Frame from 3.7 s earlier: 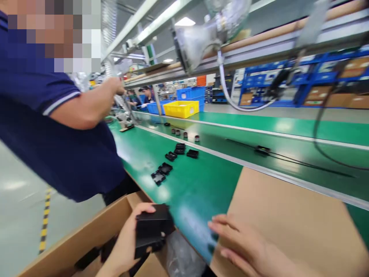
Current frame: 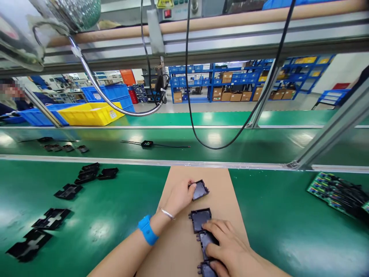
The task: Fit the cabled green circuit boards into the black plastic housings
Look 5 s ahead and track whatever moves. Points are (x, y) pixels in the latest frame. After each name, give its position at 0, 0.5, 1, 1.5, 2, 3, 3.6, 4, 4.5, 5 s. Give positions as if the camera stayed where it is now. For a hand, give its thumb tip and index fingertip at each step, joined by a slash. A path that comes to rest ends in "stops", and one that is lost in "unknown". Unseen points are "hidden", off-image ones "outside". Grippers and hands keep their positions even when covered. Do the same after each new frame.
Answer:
black plastic housing: (199, 189) (205, 194) (205, 196) (205, 199) stops
black plastic housing: (201, 220) hidden hidden hidden (213, 218) stops
black plastic housing: (209, 244) hidden hidden hidden (220, 239) stops
green circuit board with cables: hidden hidden outside (340, 186) (261, 151) (238, 218) (240, 213) (243, 211) (211, 192) (202, 189)
green circuit board with cables: hidden hidden outside (305, 183) (260, 151) (234, 242) (231, 241) (238, 241) (220, 234) (220, 234)
green circuit board with cables: hidden hidden outside outside (299, 156) (243, 262) (237, 262) (243, 252) hidden hidden
left hand: (197, 187)/(195, 188) (203, 192)/(201, 187) unknown
right hand: (220, 270)/(211, 263) (229, 223)/(225, 207) outside outside (328, 188)/(310, 178) (235, 202)/(237, 205) (241, 240)/(238, 233) (241, 214)/(239, 214) (220, 194)/(225, 200) (213, 192)/(208, 190)

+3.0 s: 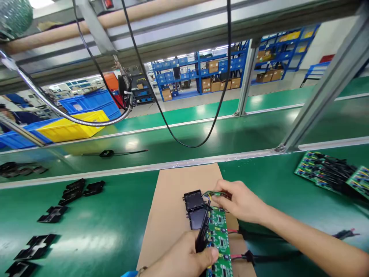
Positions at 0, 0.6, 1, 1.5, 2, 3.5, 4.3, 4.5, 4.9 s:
green circuit board with cables: (218, 218) (221, 212) (222, 209) (192, 194) (185, 190) (192, 198) stops
green circuit board with cables: (220, 241) (218, 238) (223, 240) (205, 234) stops
green circuit board with cables: (222, 265) (219, 264) (221, 255) hidden hidden hidden hidden hidden hidden
right hand: (215, 201)/(217, 204) (222, 241)/(219, 233) (220, 213)/(220, 213) (201, 194)/(207, 199) (196, 192)/(192, 191) (198, 196)/(197, 200) (196, 199)/(194, 199) stops

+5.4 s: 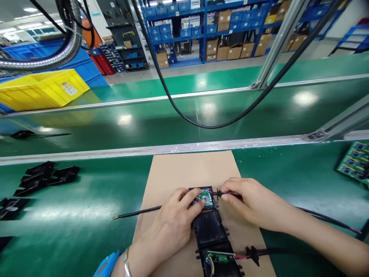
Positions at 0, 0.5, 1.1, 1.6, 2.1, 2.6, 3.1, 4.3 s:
left hand: (183, 215)/(206, 203) (188, 214)/(205, 204) (195, 215)/(211, 197) (189, 212)/(209, 198) (183, 214)/(202, 202) (177, 208)/(183, 200) (184, 204)/(187, 203) (186, 200)/(188, 203)
right hand: (226, 195)/(225, 202) (223, 197)/(219, 203) (223, 201)/(221, 202) (223, 200)/(218, 199) (205, 196)/(209, 201) (243, 207)/(236, 193) (198, 204)/(200, 199) (185, 224)/(193, 221)

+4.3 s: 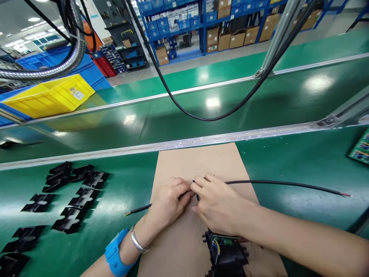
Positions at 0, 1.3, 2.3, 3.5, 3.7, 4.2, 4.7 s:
black plastic housing: (203, 192) (128, 124) stops
green circuit board with cables: (224, 240) (224, 231) (217, 215) (211, 207) (212, 209) (218, 216) (223, 220)
left hand: (191, 191)/(194, 194) (216, 233)/(214, 245) (200, 226)/(205, 216) (196, 220)/(202, 220) (197, 223)/(201, 224) (199, 217)/(207, 213) (197, 215)/(206, 219)
right hand: (192, 212)/(199, 210) (245, 223)/(246, 231) (227, 207)/(223, 213) (218, 218)/(219, 226) (220, 217)/(224, 227) (211, 215)/(217, 210) (206, 212)/(214, 201)

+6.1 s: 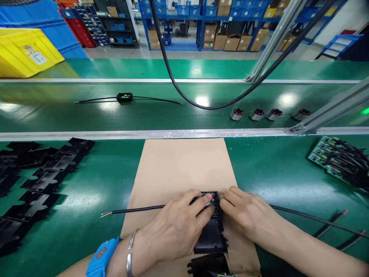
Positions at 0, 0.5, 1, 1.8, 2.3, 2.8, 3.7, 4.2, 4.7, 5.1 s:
black plastic housing: (206, 205) (213, 223) (220, 216) (226, 202) (239, 212) (257, 232) (126, 99) stops
black plastic housing: hidden hidden hidden hidden hidden hidden hidden (62, 151) (80, 150) (175, 174)
black plastic housing: hidden hidden hidden hidden hidden hidden hidden (44, 167) (71, 156) (173, 184)
green circuit board with cables: (209, 203) (217, 227) (223, 215) (225, 200) (240, 212) (258, 233) (126, 97) stops
green circuit board with cables: (222, 275) (222, 275) (222, 275) (222, 275) (222, 275) hidden hidden (218, 265) (221, 252) (223, 242)
left hand: (201, 222)/(215, 206) (209, 225)/(219, 209) (202, 220)/(217, 215) (211, 221)/(214, 210) (193, 202)/(198, 186) (200, 198)/(197, 192) (154, 121)/(153, 117) (125, 198)/(133, 187) (95, 156)/(90, 148) (168, 184)/(176, 178)
right hand: (228, 207)/(223, 214) (230, 202)/(222, 206) (232, 202)/(221, 204) (229, 205)/(220, 205) (234, 205)/(226, 199) (234, 192)/(225, 194) (227, 152)/(224, 150) (234, 268)/(230, 267) unknown

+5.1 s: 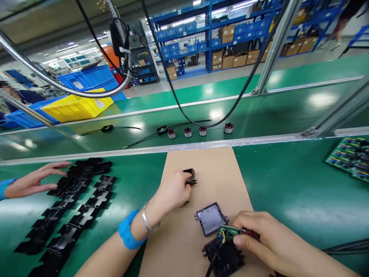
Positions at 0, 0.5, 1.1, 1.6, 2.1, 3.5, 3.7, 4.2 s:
black plastic housing: (211, 219) (211, 219) (211, 219) (211, 219) (217, 208) (219, 208) (220, 208) (222, 209)
black plastic housing: (189, 176) (207, 172) stops
black plastic housing: (188, 183) (201, 192) stops
green circuit board with cables: (231, 232) (222, 216) (209, 217) (227, 215) (223, 214) (217, 218) (216, 217) (218, 215)
left hand: (185, 183)/(190, 179) (220, 218)/(216, 227) (209, 247)/(198, 212) (205, 217)/(211, 218) (204, 214)/(209, 220) (204, 227)/(214, 199) (206, 223)/(212, 205) (201, 222)/(208, 222)
right hand: (238, 237)/(241, 244) (237, 216)/(243, 221) (224, 224)/(208, 207) (238, 218)/(219, 209) (230, 208)/(225, 211) (228, 218)/(221, 216) (226, 216)/(221, 216) (221, 207)/(225, 213)

